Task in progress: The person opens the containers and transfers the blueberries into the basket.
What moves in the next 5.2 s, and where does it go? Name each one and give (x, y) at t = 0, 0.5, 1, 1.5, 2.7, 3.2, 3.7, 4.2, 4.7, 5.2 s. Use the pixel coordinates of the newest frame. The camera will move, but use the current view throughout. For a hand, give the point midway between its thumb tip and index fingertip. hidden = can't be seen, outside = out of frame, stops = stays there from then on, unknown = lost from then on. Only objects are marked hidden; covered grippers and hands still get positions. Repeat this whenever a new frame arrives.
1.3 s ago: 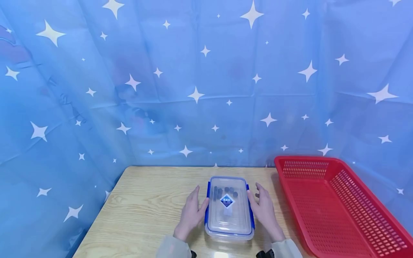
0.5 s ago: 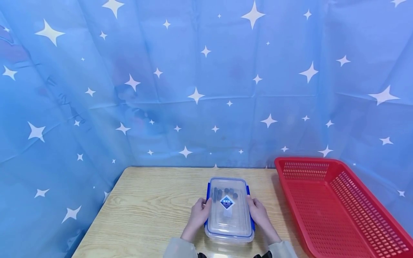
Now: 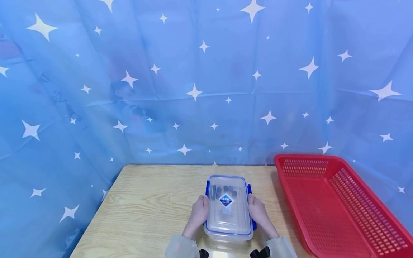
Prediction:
clear plastic lid with blue rim: (228, 205) (228, 205) (228, 205) (229, 206) (206, 199) (183, 205) (165, 213) (160, 225) stops
left hand: (213, 199) (209, 203) (208, 203) (216, 203) (192, 196) (168, 201) (151, 211) (146, 223) stops
right hand: (254, 198) (257, 201) (258, 203) (251, 201) (230, 196) (207, 201) (189, 212) (182, 224) (184, 226) (183, 222)

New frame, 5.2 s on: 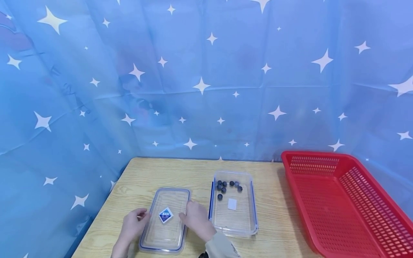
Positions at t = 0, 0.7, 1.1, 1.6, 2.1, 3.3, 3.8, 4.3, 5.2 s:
blueberry: (220, 197) (220, 197) (220, 197) (220, 197) (220, 197) (220, 198) (219, 195) (223, 184) (261, 164)
left hand: (153, 214) (184, 198) (206, 199) (218, 201) stops
right hand: (189, 215) (214, 187) (224, 186) (225, 186) (223, 188) (223, 197) (224, 195) (229, 182) (265, 163)

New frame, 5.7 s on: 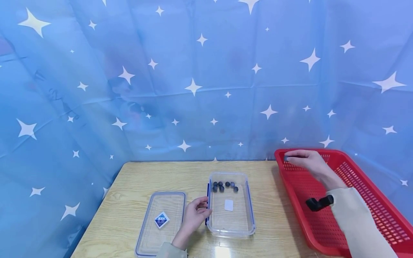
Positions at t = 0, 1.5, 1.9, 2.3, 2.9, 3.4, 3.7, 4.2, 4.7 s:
blueberry: (286, 158) (294, 183) stops
right hand: (292, 157) (287, 155) (270, 154) (252, 159) (232, 168) (224, 175) (223, 177) (227, 184) (226, 189)

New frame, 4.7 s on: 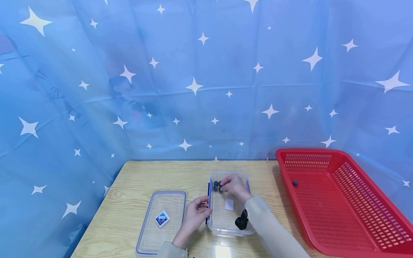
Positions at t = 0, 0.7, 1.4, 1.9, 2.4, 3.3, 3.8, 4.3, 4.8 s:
blueberry: (221, 189) (220, 191) (219, 187) (224, 176) (239, 164) (294, 157) (303, 164) hidden hidden
right hand: (227, 188) (224, 192) (225, 186) (229, 176) (245, 163) (301, 157) (311, 164) (308, 161) (286, 151)

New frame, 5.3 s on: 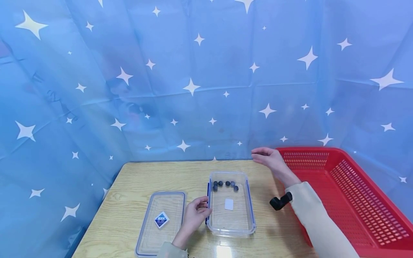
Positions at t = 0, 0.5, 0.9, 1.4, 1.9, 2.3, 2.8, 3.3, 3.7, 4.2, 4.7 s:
blueberry: (215, 188) (215, 188) (215, 188) (215, 188) (215, 188) (215, 188) (214, 192) (214, 193) (217, 181) (230, 164) (256, 158)
right hand: (258, 153) (238, 162) (229, 168) (221, 179) (221, 186) (220, 189) (220, 193) (220, 194) (222, 180) (237, 165) (261, 157)

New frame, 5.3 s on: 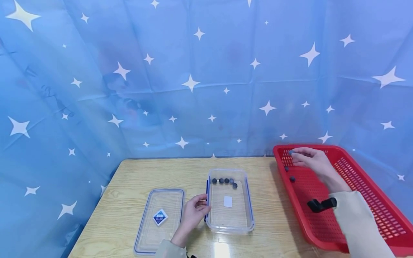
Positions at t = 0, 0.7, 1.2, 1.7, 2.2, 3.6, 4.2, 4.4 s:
blueberry: (290, 153) (311, 164) (319, 169) (328, 175) stops
right hand: (297, 154) (317, 164) (309, 161) (279, 156) (252, 158) (221, 177) (220, 179) (220, 181)

